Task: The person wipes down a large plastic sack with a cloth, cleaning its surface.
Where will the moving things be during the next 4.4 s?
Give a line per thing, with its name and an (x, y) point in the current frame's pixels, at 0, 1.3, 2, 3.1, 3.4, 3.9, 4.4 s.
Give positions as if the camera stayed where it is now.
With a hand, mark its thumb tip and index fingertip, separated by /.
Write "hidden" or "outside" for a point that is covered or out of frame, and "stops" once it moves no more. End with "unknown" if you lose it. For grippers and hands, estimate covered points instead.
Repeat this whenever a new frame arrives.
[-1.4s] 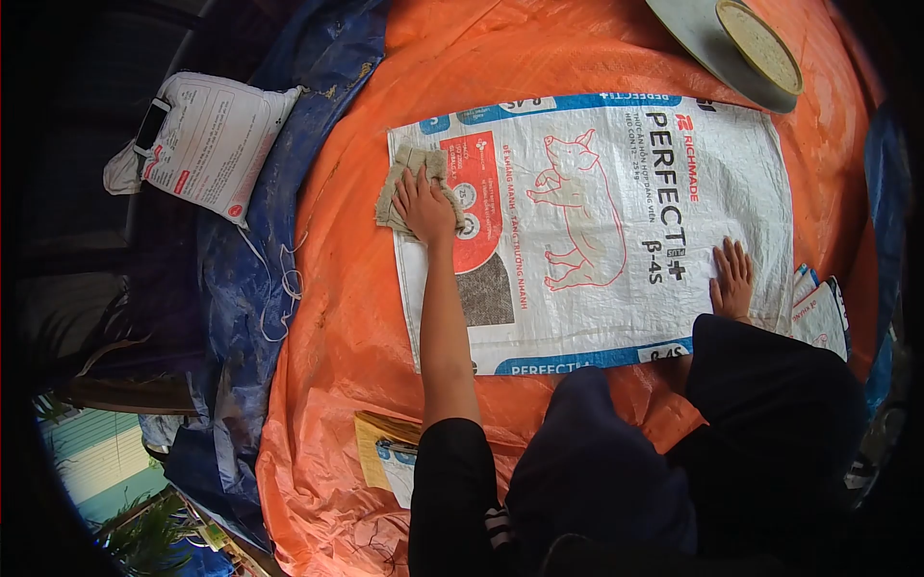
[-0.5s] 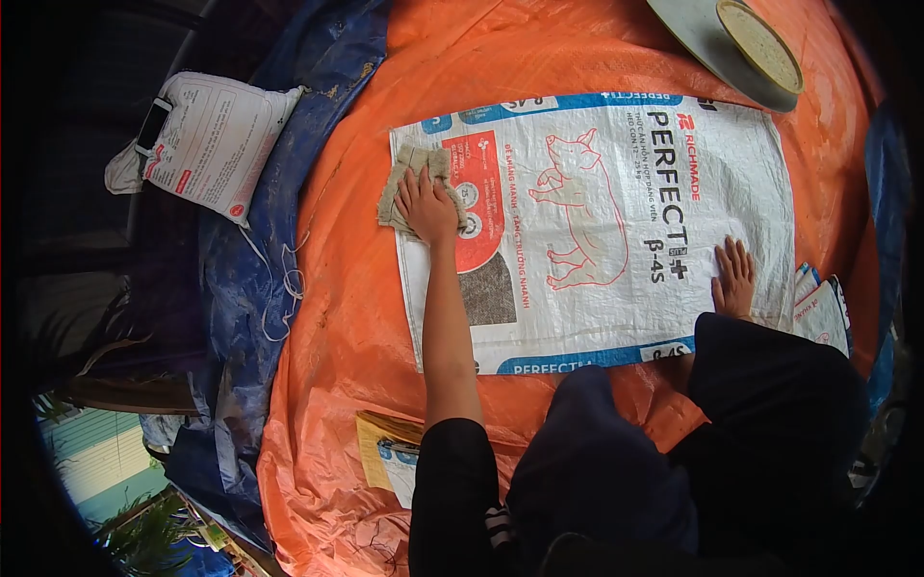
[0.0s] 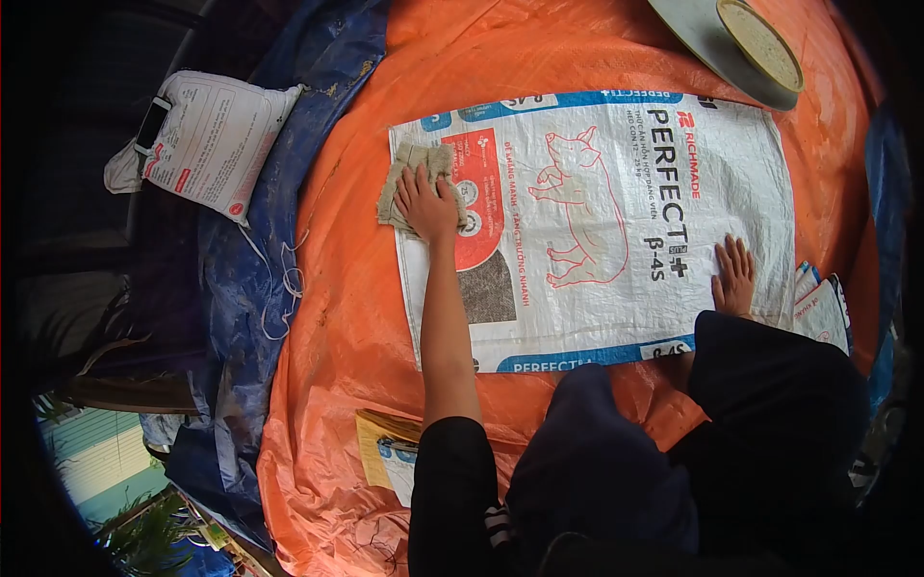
beige cleaning cloth: (419, 188) (420, 188) (602, 181) (586, 139) (477, 131) (491, 135) (602, 137)
left hand: (439, 178)/(419, 165) (440, 178)/(417, 169) (624, 191)/(614, 175) (608, 143)/(588, 113) (493, 131)/(469, 114) (509, 141)/(491, 121) (618, 154)/(616, 124)

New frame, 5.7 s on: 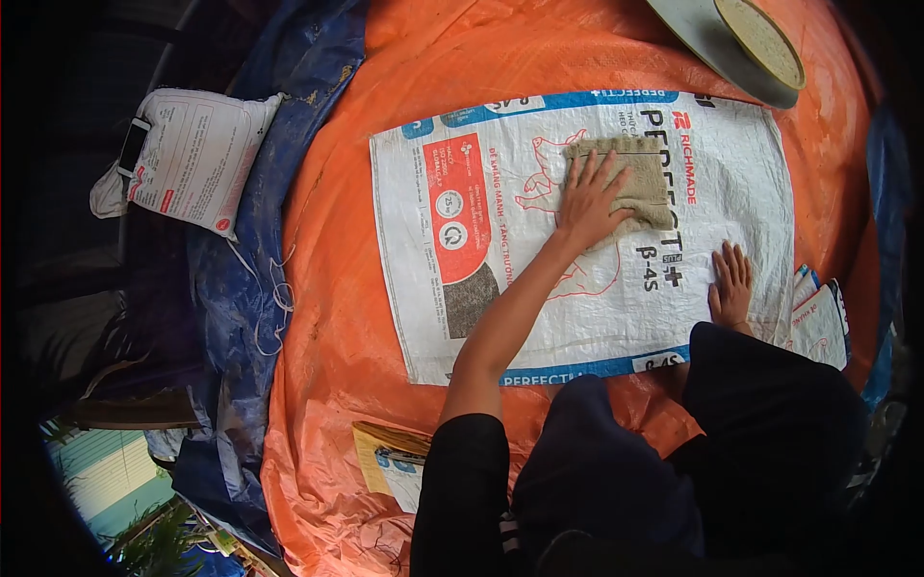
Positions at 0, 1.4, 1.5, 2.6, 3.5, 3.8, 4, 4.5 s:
beige cleaning cloth: (618, 182) (588, 183) (580, 180) (593, 207) (416, 220) stops
left hand: (631, 208)/(632, 172) (601, 189)/(592, 161) (594, 187)/(584, 161) (600, 212)/(614, 181) (416, 214)/(391, 209) stops

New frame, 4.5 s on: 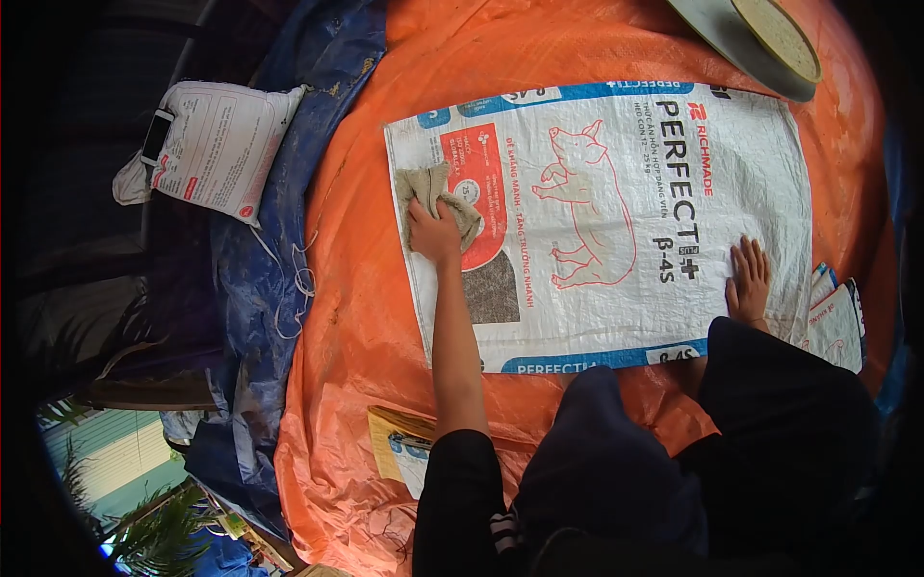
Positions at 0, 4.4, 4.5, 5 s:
beige cleaning cloth: (437, 206) (457, 216) (492, 222) (603, 199)
left hand: (437, 201)/(412, 199) (464, 209)/(439, 206) (500, 218)/(475, 211) (606, 199)/(617, 173)

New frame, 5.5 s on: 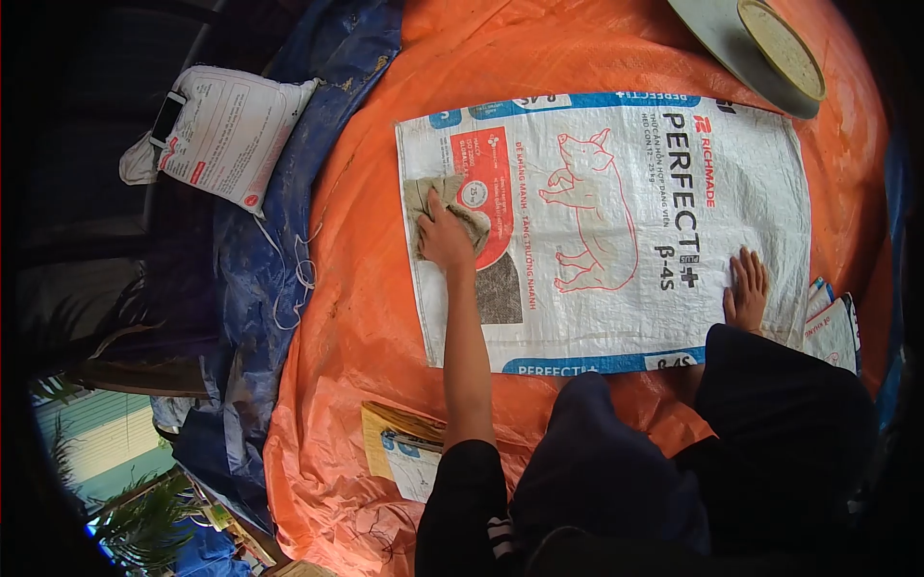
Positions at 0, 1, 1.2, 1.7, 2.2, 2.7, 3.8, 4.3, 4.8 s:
beige cleaning cloth: (443, 216) (467, 210) stops
left hand: (447, 211)/(430, 190) (471, 204)/(449, 189) (467, 207)/(443, 198) stops

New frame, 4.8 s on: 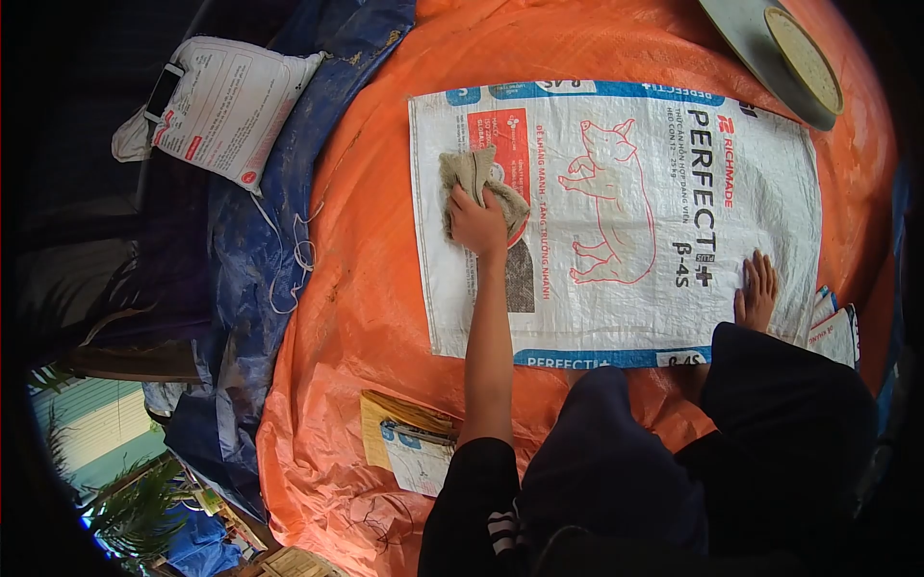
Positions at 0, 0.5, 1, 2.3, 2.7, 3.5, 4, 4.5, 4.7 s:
beige cleaning cloth: (481, 198) (481, 198) (523, 196) (465, 216) (466, 215) (465, 216) (463, 215) (465, 216) (485, 218)
left hand: (482, 189)/(456, 187) (482, 189)/(457, 187) (538, 201)/(518, 182) (463, 215)/(442, 214) (463, 215)/(443, 214) (464, 214)/(442, 214) (466, 213)/(445, 217) (467, 214)/(446, 217) (493, 214)/(471, 211)
right hand: (741, 292)/(750, 260) (739, 290)/(747, 260) (740, 287)/(748, 258) (740, 286)/(749, 259) (739, 286)/(747, 259) (739, 288)/(748, 259) (733, 277)/(758, 236) (715, 263)/(762, 197) (717, 264)/(763, 196)

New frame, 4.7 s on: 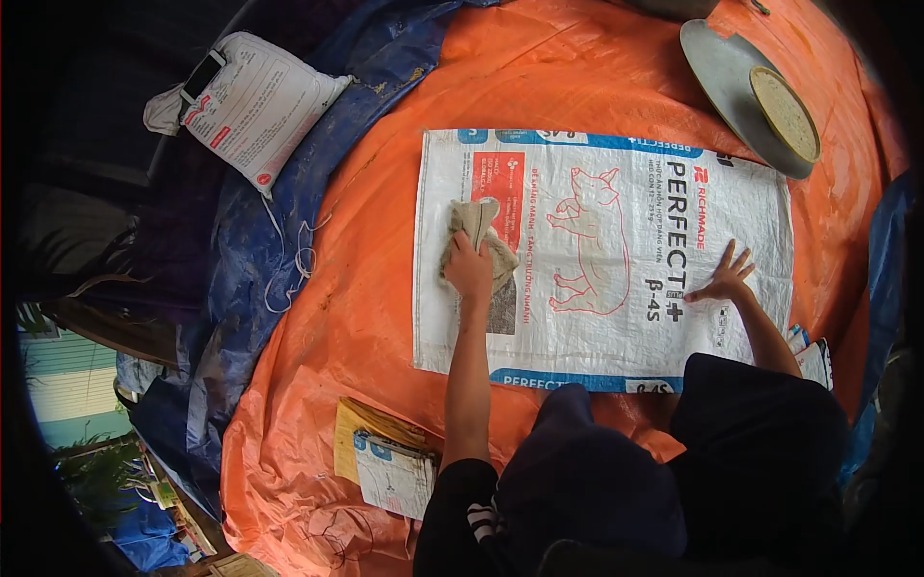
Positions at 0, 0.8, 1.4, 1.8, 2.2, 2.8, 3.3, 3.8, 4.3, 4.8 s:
beige cleaning cloth: (478, 245) (481, 254) (459, 263) (459, 264) (460, 264) (460, 263) (460, 263) (459, 263) (459, 261) (468, 266)
left hand: (485, 243)/(467, 237) (488, 252)/(467, 243) (463, 261)/(443, 260) (463, 261)/(442, 258) (463, 261)/(442, 259) (462, 261)/(442, 259) (462, 261)/(442, 258) (462, 261)/(443, 259) (463, 261)/(443, 259) (476, 263)/(453, 255)

